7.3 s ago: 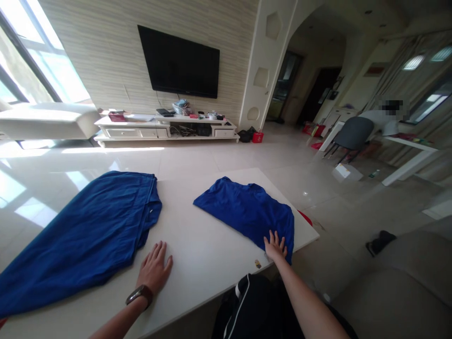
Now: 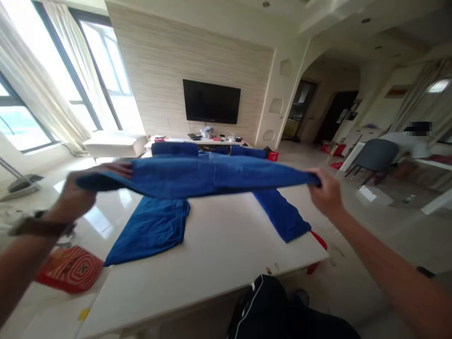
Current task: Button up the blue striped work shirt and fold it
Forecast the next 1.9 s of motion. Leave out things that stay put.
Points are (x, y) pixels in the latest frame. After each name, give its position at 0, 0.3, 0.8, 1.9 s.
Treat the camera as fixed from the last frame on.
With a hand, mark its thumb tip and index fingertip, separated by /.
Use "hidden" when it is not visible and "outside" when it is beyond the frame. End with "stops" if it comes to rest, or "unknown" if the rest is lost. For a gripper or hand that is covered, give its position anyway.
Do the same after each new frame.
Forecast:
blue work shirt with yellow stripes: (208, 173) (215, 240) (218, 242) (218, 233)
left hand: (116, 177)/(134, 182) (154, 291)/(166, 282) (176, 297)/(181, 279) (159, 275)/(152, 269)
right hand: (309, 181)/(302, 172) (279, 263)/(271, 260) (276, 274)/(271, 269) (231, 250)/(229, 255)

